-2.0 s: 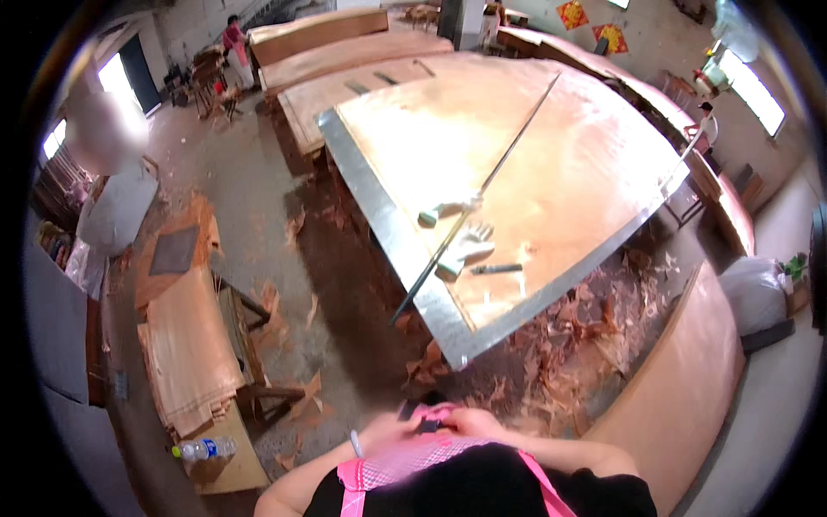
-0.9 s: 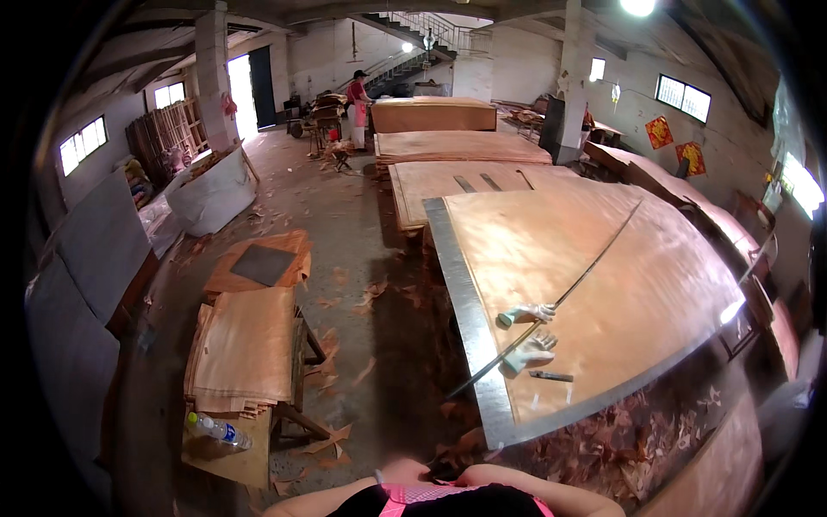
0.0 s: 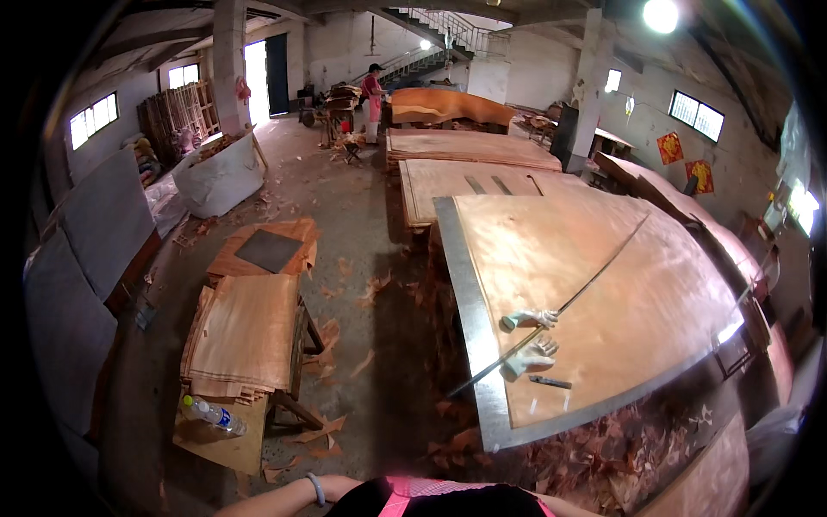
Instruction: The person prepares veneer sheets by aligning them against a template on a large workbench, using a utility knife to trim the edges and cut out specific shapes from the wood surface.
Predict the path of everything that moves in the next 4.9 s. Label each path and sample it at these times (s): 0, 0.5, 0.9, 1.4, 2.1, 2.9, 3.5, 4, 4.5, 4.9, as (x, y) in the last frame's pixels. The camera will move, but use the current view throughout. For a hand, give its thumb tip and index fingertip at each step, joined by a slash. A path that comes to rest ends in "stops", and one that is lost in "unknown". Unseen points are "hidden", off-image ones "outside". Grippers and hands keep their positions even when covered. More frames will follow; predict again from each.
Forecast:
white work glove with mint cuff: (530, 358) (530, 358) (530, 358) (530, 358) (530, 358) (530, 358) (530, 358) (533, 354) (520, 373) (516, 394)
left hand: (370, 501)/(378, 492) (363, 488)/(364, 489) (381, 478)/(385, 479) (455, 455)/(455, 457) (422, 490)/(420, 487) (428, 492)/(421, 491) (457, 490)/(460, 487) (450, 489)/(455, 484) (461, 412)/(464, 406) (449, 483)/(453, 482)
right hand: (473, 478)/(470, 472) (481, 473)/(478, 467) (482, 478)/(480, 472) (465, 495)/(464, 489) (486, 513)/(487, 507) (520, 485)/(514, 479) (510, 402)/(504, 394) (515, 375)/(512, 367) (526, 392)/(522, 381) (524, 423)/(521, 413)

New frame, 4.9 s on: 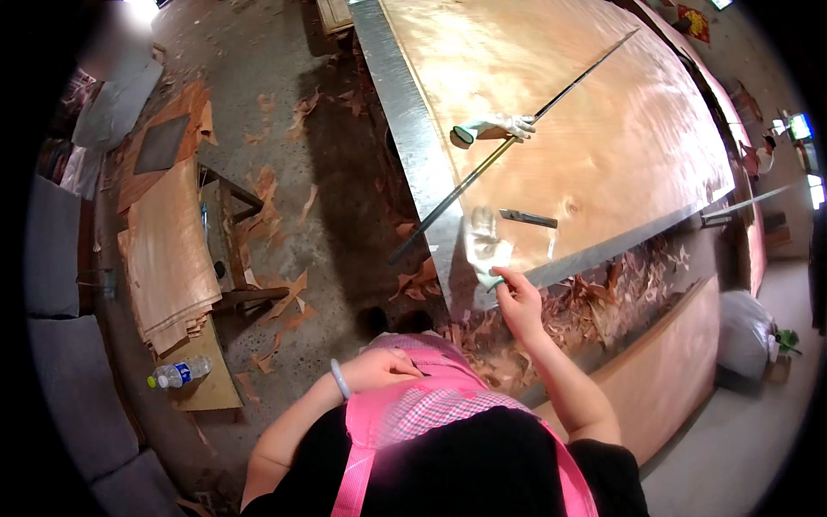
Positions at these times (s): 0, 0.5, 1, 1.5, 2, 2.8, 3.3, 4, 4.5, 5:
white work glove with mint cuff: (486, 248) (446, 277) (441, 283) (423, 277) (419, 245) (399, 235) (418, 213) (412, 213) (426, 226) (412, 195)
left hand: (415, 385)/(420, 377) (441, 318)/(435, 292) (435, 305)/(435, 299) (419, 275)/(417, 273) (427, 294)/(424, 285) (434, 293)/(430, 288) (431, 268)/(428, 262) (443, 272)/(440, 266) (454, 288)/(450, 281) (407, 250)/(406, 237)
right hand: (500, 285)/(495, 270) (449, 304)/(449, 287) (437, 313)/(444, 267) (428, 303)/(428, 293) (435, 249)/(426, 256) (394, 200)/(381, 196) (421, 186)/(409, 165) (423, 176)/(399, 175) (426, 185)/(410, 189) (447, 147)/(395, 128)

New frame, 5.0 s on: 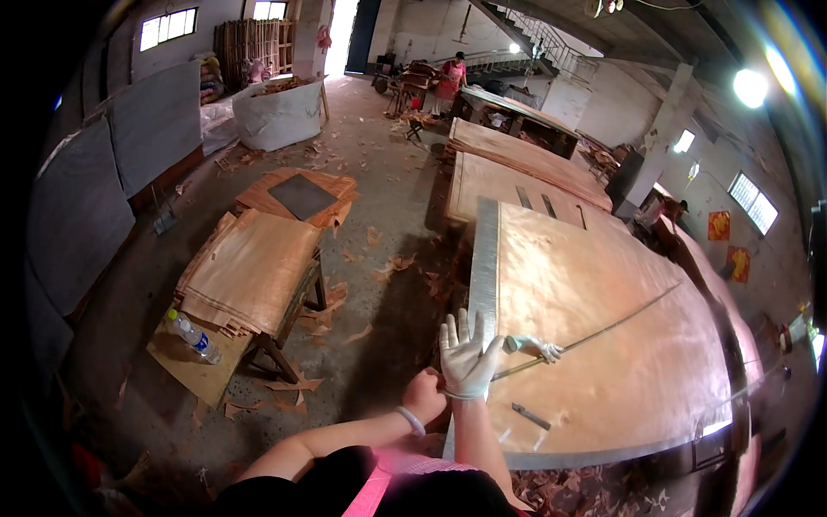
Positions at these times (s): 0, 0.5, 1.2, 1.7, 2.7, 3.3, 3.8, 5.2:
white work glove with mint cuff: (468, 358) (476, 367) (452, 387) (451, 392) hidden hidden hidden hidden
white work glove with mint cuff: (532, 346) (532, 346) (532, 346) (532, 346) (524, 339) (475, 421) (465, 414) (473, 385)
left hand: (444, 392)/(447, 384) (458, 429)/(452, 429) (454, 419)/(452, 419) (450, 421)/(449, 424) (386, 417)/(388, 414) (455, 419)/(464, 405) (427, 412)/(420, 406) (482, 382)/(497, 361)
right hand: (505, 336)/(482, 312) (517, 340)/(483, 318) (432, 381)/(441, 362) (422, 376)/(446, 357) (519, 342)/(523, 339) (476, 427)/(482, 417) (469, 429)/(461, 429) (433, 424)/(431, 422)

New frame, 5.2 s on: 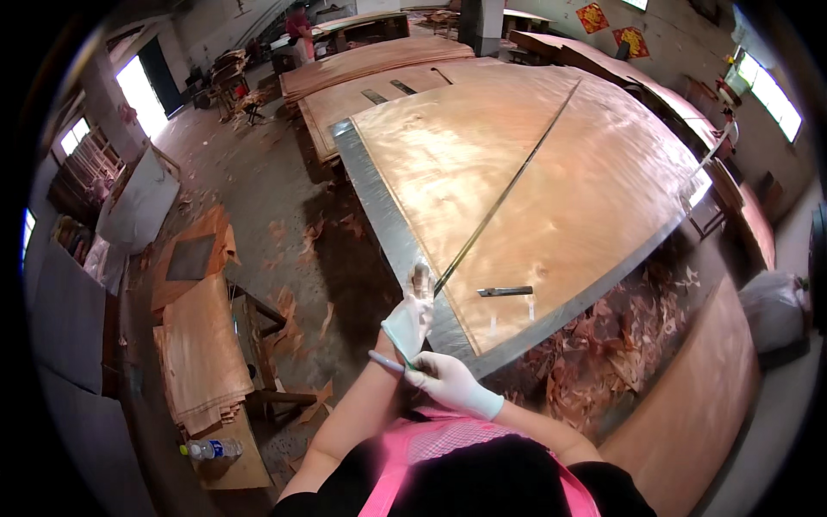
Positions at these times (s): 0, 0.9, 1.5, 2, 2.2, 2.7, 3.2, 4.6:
white work glove with mint cuff: (412, 317) (402, 329) (416, 335) (408, 336) (400, 336) (369, 342) (363, 357) hidden
left hand: (423, 304)/(425, 272) (431, 314)/(430, 299) (432, 336)/(430, 328) (430, 335)/(441, 312) (410, 321)/(426, 302) (358, 306)/(379, 293) (364, 320)/(372, 311) (395, 405)/(390, 401)
right hand: (408, 376)/(407, 373) (441, 340)/(441, 323) (410, 359)/(411, 363) (395, 384)/(394, 379) (396, 366)/(392, 365) (387, 375)/(389, 361) (386, 363)/(381, 365) (383, 419)/(385, 412)

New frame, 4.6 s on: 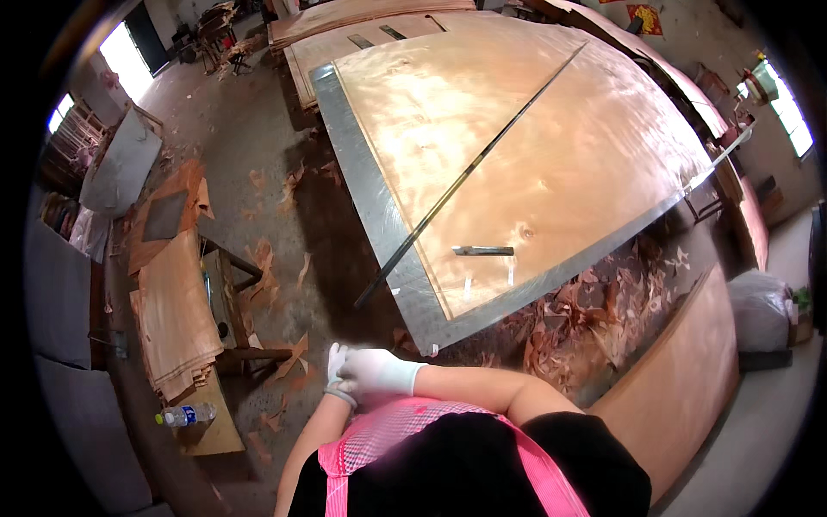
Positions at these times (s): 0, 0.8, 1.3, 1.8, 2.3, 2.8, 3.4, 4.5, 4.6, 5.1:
black utility knife: (483, 251) (483, 251) (477, 251) (488, 259) (500, 302) (356, 273) (342, 183) (348, 92) stops
short white tape strip: hidden hidden hidden hidden (440, 363) (337, 302) (265, 216) (364, 91) stops
left hand: (363, 366)/(359, 361) (374, 363)/(383, 350) (322, 387)/(328, 387) (405, 374)/(389, 347) (442, 371)/(445, 372) (340, 307)/(349, 306) (261, 222)/(266, 226) (361, 87)/(359, 92) (361, 88)/(359, 93) (360, 94)/(354, 97)
right hand: (345, 385)/(347, 377) (360, 388)/(353, 390) (481, 259)/(480, 241) (490, 269)/(490, 259) (489, 311)/(483, 305) (343, 293)/(348, 294) (336, 193)/(335, 188) (349, 107)/(359, 97) (350, 105)/(361, 96) (349, 106)/(367, 98)

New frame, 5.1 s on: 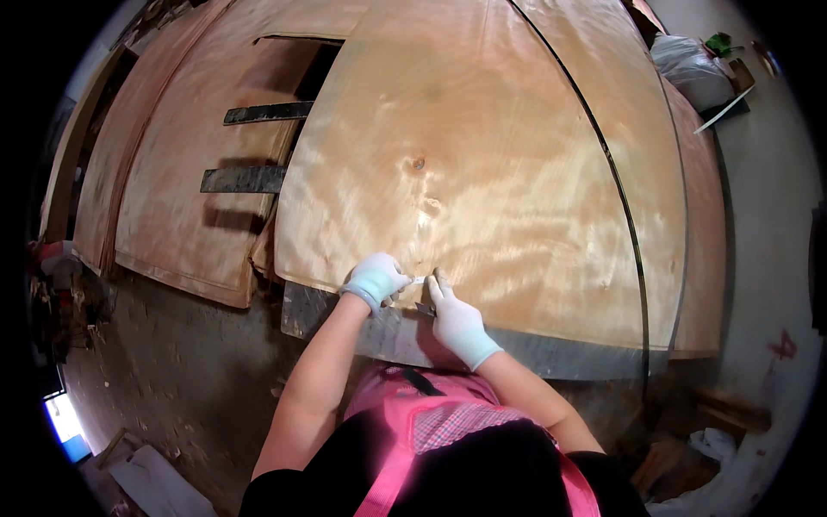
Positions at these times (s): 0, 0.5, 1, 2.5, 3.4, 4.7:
black utility knife: (430, 311) (415, 321) (445, 262) (437, 264) (440, 306) (560, 400)
left hand: (410, 279)/(398, 287) (378, 248)/(370, 248) (435, 226)/(426, 234) (392, 205)/(389, 207) (326, 241)/(303, 244) (508, 438)/(496, 434)
right hand: (439, 316)/(433, 277) (420, 322)/(410, 282) (451, 260)/(449, 221) (450, 268)/(434, 224) (445, 312)/(429, 273) (562, 398)/(544, 405)

